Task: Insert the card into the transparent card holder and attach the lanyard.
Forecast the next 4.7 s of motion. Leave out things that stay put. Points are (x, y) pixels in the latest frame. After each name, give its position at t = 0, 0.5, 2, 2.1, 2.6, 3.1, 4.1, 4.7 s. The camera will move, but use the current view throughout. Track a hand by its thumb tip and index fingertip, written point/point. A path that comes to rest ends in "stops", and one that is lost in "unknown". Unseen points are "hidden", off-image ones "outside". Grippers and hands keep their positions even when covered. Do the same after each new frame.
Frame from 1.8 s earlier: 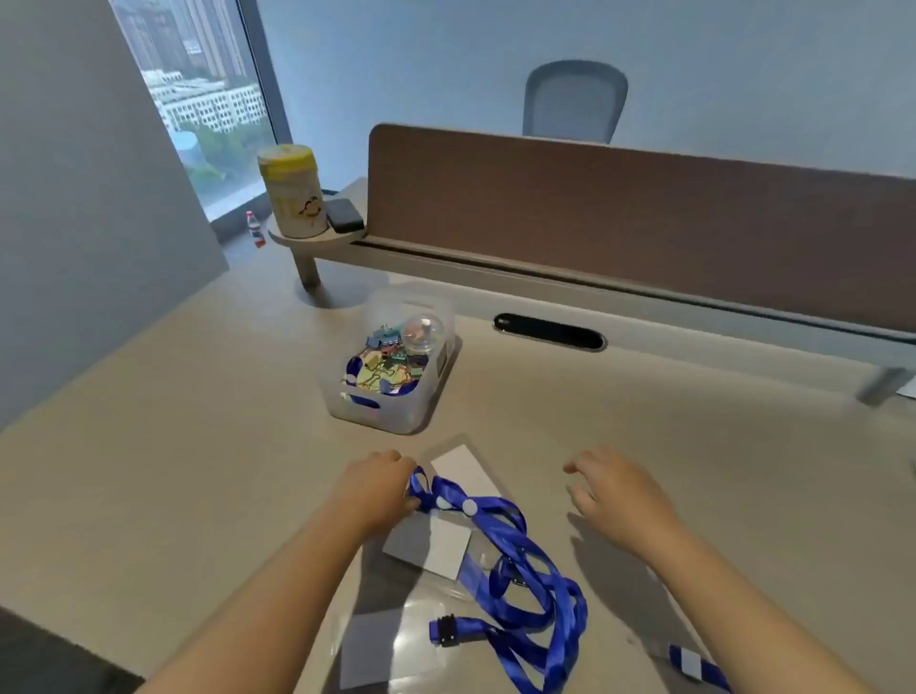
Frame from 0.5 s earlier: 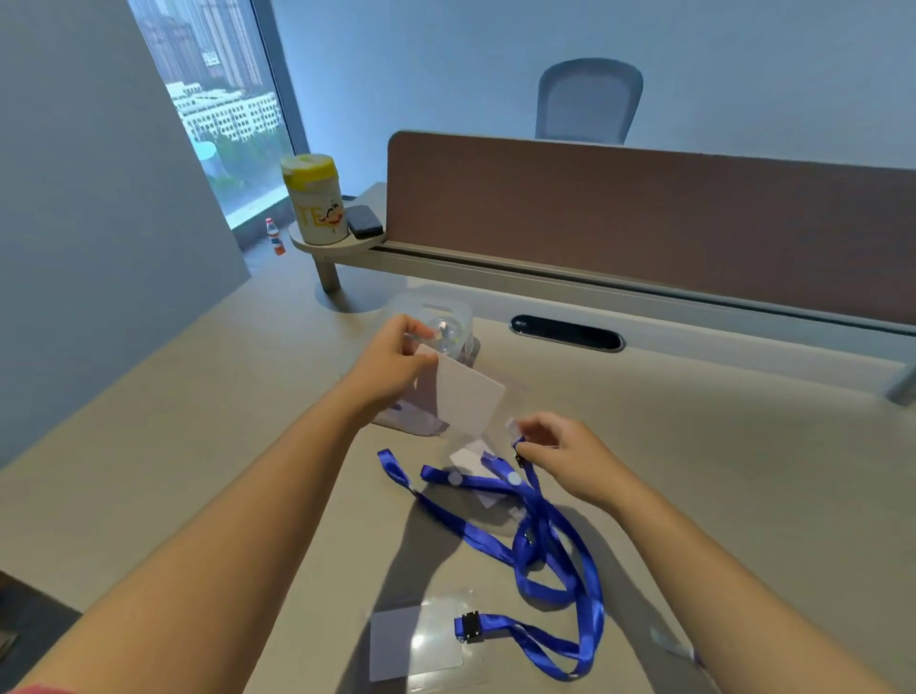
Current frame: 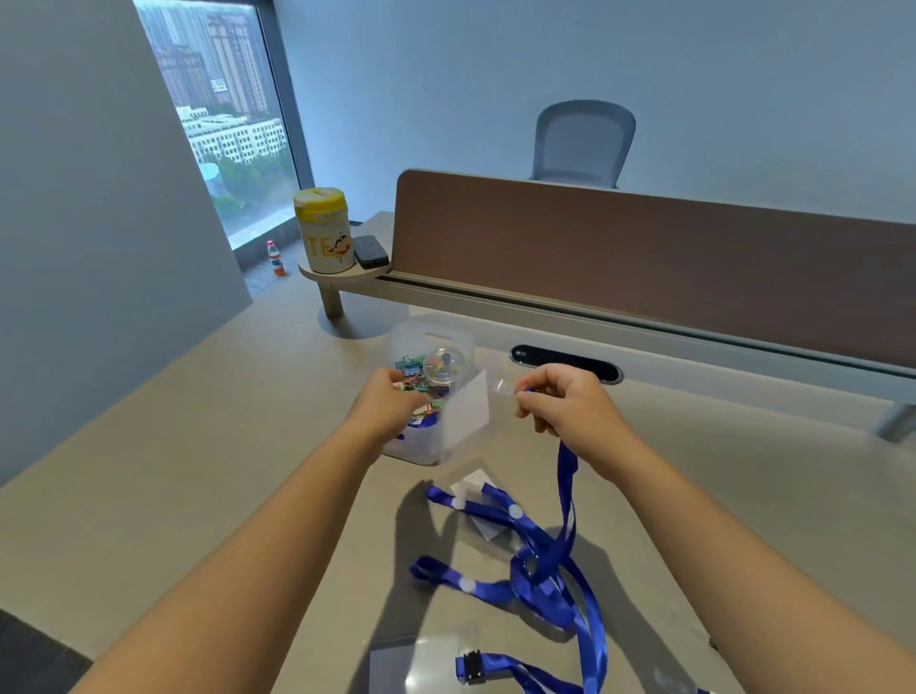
transparent card holder with white card: (465, 409) (458, 448) (469, 430) (470, 435) (479, 433) (504, 352) (595, 318) (567, 460)
blue lanyard: (541, 565) (549, 561) (537, 547) (537, 539) (533, 531) (548, 501) (679, 459) (636, 559)
left hand: (424, 393)/(405, 371) (493, 391)/(485, 381) (494, 368)/(490, 367) (492, 362)/(489, 368) (482, 354)/(495, 371) (493, 346)/(497, 333) (571, 334)/(560, 335) (548, 451)/(546, 463)
right hand: (516, 390)/(508, 394) (517, 385)/(510, 385) (500, 379)/(494, 390) (499, 373)/(493, 382) (496, 366)/(492, 378) (523, 312)/(523, 323) (622, 341)/(640, 361) (606, 549)/(633, 507)

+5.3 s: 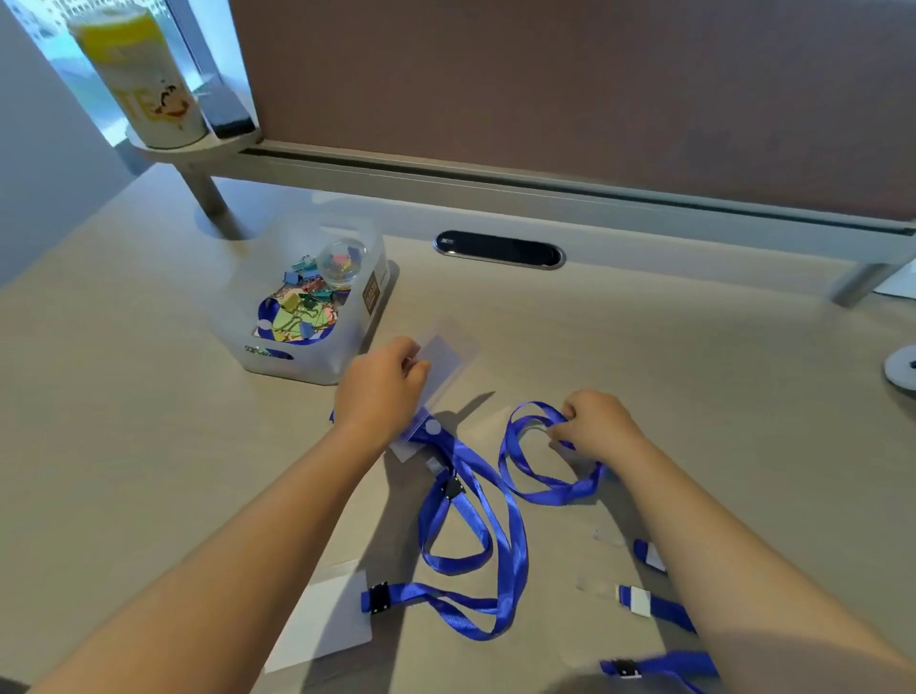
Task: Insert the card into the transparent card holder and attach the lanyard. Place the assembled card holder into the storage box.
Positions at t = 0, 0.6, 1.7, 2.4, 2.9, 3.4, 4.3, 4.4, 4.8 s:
transparent card holder with white card: (438, 365) (203, 264) (510, 363) (588, 447) (584, 385) (568, 332) (504, 231) (415, 211) (471, 215)
blue lanyard: (544, 458) (307, 219) (281, 306) stops
blue lanyard with white clip: (648, 554) (648, 554) (648, 554) outside (909, 602) (767, 555) (574, 487) (549, 475) (480, 434)
left hand: (421, 350)/(415, 355) (167, 252)/(187, 259) (500, 347)/(515, 330) (556, 433)/(556, 433) (580, 333)/(589, 318) (557, 262)/(562, 233) (475, 253)/(492, 220) (453, 283)/(476, 233) (450, 283)/(467, 221)
right hand: (555, 428)/(576, 430) (335, 213)/(331, 225) (616, 433)/(612, 425) (645, 526)/(652, 527) (733, 296)/(713, 318) (609, 252)/(612, 292) (530, 220)/(517, 253) (510, 212)/(505, 253) (477, 227)/(465, 246)

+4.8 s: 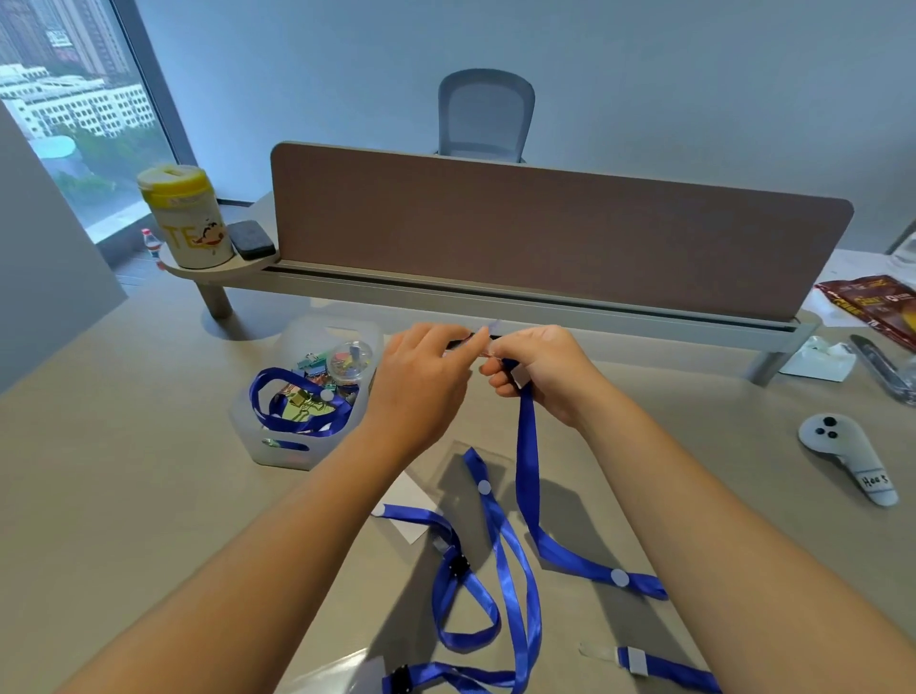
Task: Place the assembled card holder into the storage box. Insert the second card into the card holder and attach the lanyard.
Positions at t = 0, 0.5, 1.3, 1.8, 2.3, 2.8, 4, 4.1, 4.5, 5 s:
transparent card holder with white card: (479, 333) (452, 336) (499, 361) (498, 329) (500, 304) (516, 320) (426, 400) stops
blue lanyard with black clip: (457, 577) (457, 577) (457, 577) (457, 577) (457, 577) (457, 577) (457, 577) (457, 577) (457, 577) (452, 555)
blue lanyard with white clip: (530, 494) (500, 464) (552, 469) (549, 482) (570, 464) (669, 335) (590, 417) stops
left hand: (463, 383)/(475, 336) (445, 313)/(453, 313) (508, 330)/(502, 341) (500, 336)/(510, 341) (519, 313)/(524, 313) (535, 330)/(539, 328) (441, 414)/(442, 418) (437, 422)/(439, 425) (408, 512)/(413, 491) (409, 464)/(412, 466)
right hand: (485, 343)/(480, 358) (454, 324)/(442, 332) (509, 330)/(500, 342) (544, 344)/(546, 349) (569, 330)/(509, 337) (674, 303)/(665, 296) (546, 421)/(555, 414) (545, 429)/(552, 419) (519, 470)/(519, 475) (457, 487)/(457, 465)

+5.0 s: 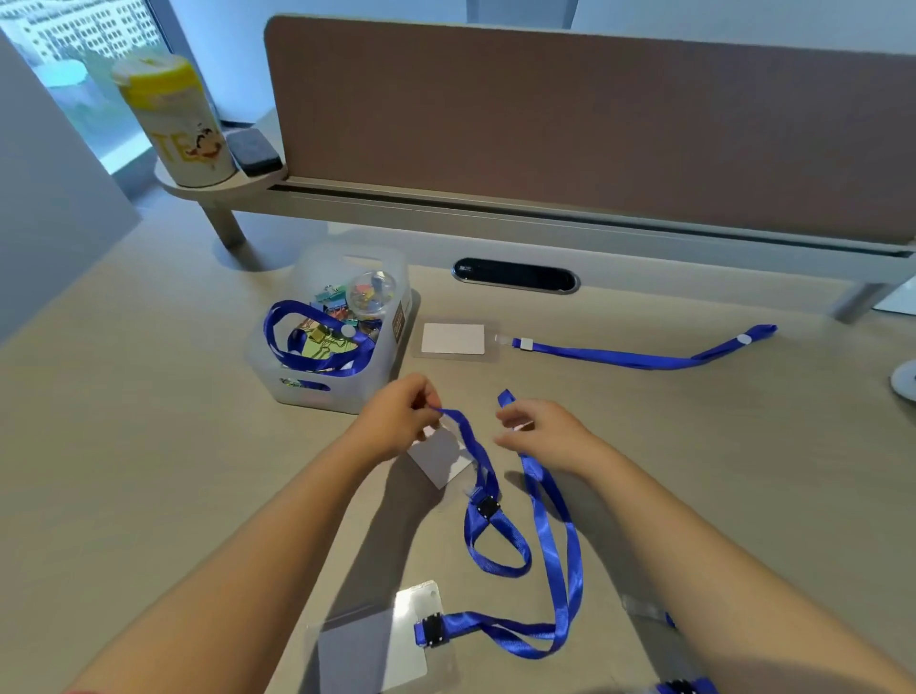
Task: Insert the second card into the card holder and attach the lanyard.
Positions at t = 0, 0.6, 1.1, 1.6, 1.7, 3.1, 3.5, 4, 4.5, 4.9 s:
transparent card holder with white card: (438, 454) (443, 446) (444, 435) (439, 344) (433, 337) (480, 362) (473, 342) (459, 385) (453, 407) (448, 402)
blue lanyard with black clip: (487, 507) (521, 495) (523, 492) (504, 441) (508, 436) (567, 423) (521, 434) (535, 416) (534, 417) (510, 410)
left hand: (439, 408)/(442, 411) (434, 456)/(406, 415) (429, 429)/(409, 417) (408, 344)/(405, 338) (403, 337)/(402, 327) (473, 331)/(478, 312) (474, 335)/(478, 316) (488, 337)/(477, 330) (478, 313)/(472, 320) (463, 307)/(480, 328)
right hand: (492, 434)/(491, 409) (545, 432)/(554, 444) (534, 424)/(548, 404) (489, 389)/(483, 379) (497, 373)/(499, 378) (483, 324)/(496, 351) (490, 345)/(486, 357) (490, 352)/(488, 357) (485, 331)/(485, 337) (474, 312)/(470, 323)

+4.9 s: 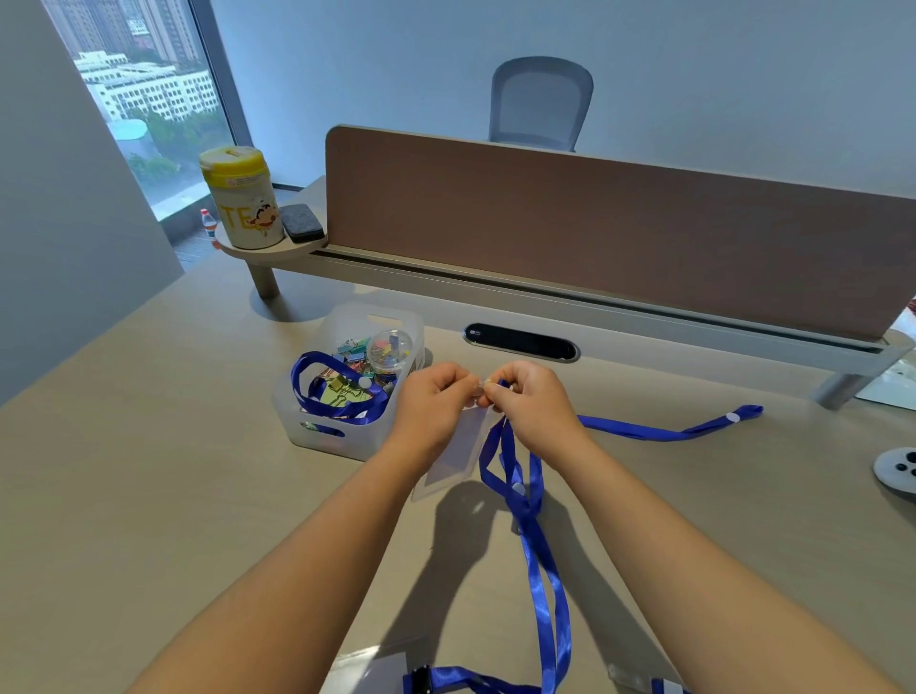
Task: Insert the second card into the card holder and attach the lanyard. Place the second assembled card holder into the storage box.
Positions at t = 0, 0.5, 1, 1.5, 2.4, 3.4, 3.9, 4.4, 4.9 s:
transparent card holder with white card: (454, 454) (473, 441) (457, 406) (490, 369) (466, 459) (277, 380) (266, 373) (464, 405) (611, 563)
blue lanyard with black clip: (508, 465) (533, 459) (508, 456) (565, 475) (624, 510) (347, 315) (348, 388) (360, 404) (360, 404)
blue lanyard with white clip: (675, 692) (675, 692) (675, 692) (675, 692) (675, 692) (675, 692) (675, 692) (675, 692) outside
left hand: (472, 370)/(486, 391) (471, 367)/(477, 379) (473, 359)/(480, 366) (462, 352)/(465, 352) (457, 440)/(457, 443) (258, 342)/(268, 348) (258, 338)/(265, 344) (446, 397)/(461, 384) (589, 549)/(599, 540)
right hand: (482, 376)/(478, 385) (480, 376)/(486, 388) (490, 362)/(484, 371) (528, 363)/(530, 380) (546, 489)/(556, 487) (381, 270)/(377, 282) (360, 398)/(365, 372) (557, 459)/(556, 443) outside/(667, 671)

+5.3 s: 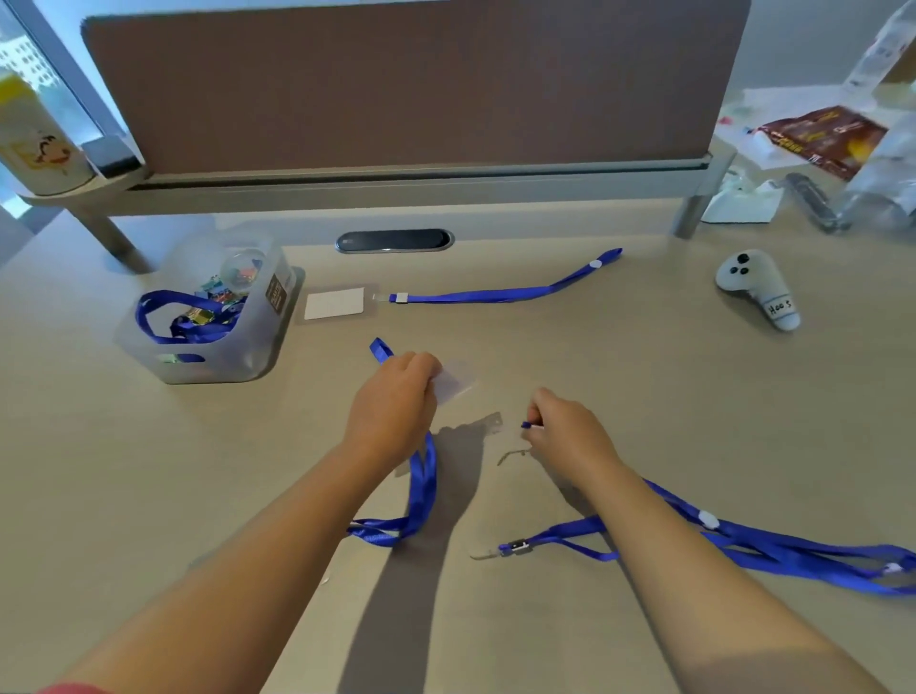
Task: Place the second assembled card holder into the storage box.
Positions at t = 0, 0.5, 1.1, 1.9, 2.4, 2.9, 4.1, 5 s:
transparent card holder with white card: (449, 382) (443, 302) (397, 264) (318, 221) (383, 250) (392, 258) (297, 186) (241, 211)
blue lanyard with white clip: (687, 509) (618, 442) (506, 333) (479, 340) (471, 337) (488, 344) (492, 334) (500, 174)
left hand: (427, 369)/(433, 359) (425, 260)/(437, 240) (381, 228)/(383, 193) (363, 331)/(387, 265) (390, 244)/(393, 207) (385, 226)/(380, 232) (311, 215)/(308, 210) (274, 228)/(272, 225)
right hand: (525, 421)/(530, 421) (492, 220)/(491, 252) (430, 207)/(424, 245) (404, 221)/(403, 254) (393, 227)/(383, 248) (391, 232)/(387, 244) (430, 273)/(432, 233) (503, 164)/(493, 162)

